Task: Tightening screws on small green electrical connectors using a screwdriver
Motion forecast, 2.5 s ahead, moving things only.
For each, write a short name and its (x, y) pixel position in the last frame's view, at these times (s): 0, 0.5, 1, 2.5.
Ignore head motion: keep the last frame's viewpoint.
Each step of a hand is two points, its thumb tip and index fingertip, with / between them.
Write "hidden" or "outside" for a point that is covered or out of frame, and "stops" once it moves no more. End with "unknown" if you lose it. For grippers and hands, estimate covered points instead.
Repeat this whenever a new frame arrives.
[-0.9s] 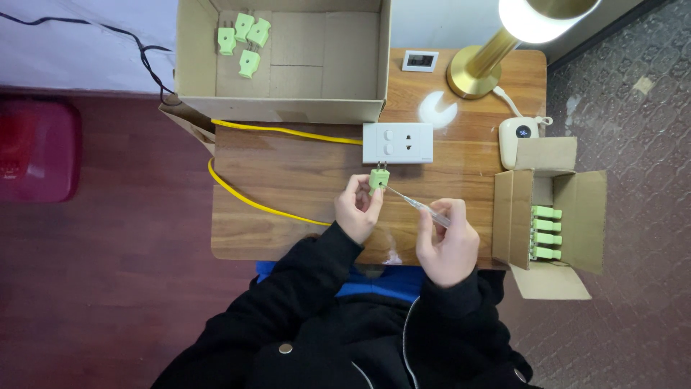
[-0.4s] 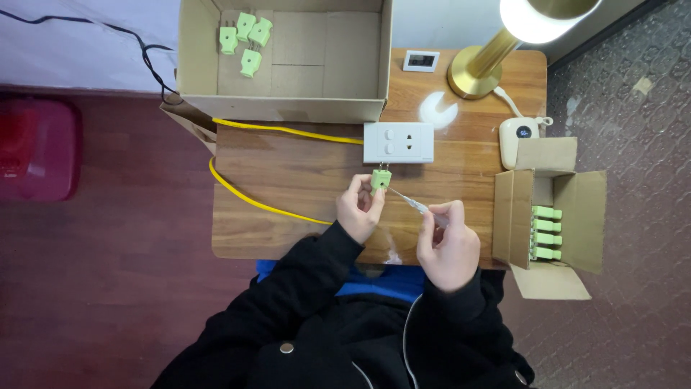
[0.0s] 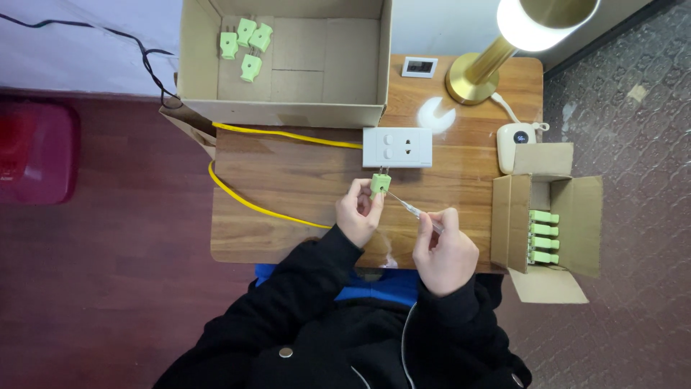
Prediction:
light green electrical plug: (380, 184) (377, 182) (378, 181) (395, 191)
clear-handled screwdriver: (419, 213) (416, 212) (418, 215) (460, 185)
right hand: (426, 218)/(431, 223) (421, 222)/(426, 220) (417, 223)/(422, 221) (427, 206)/(420, 201)

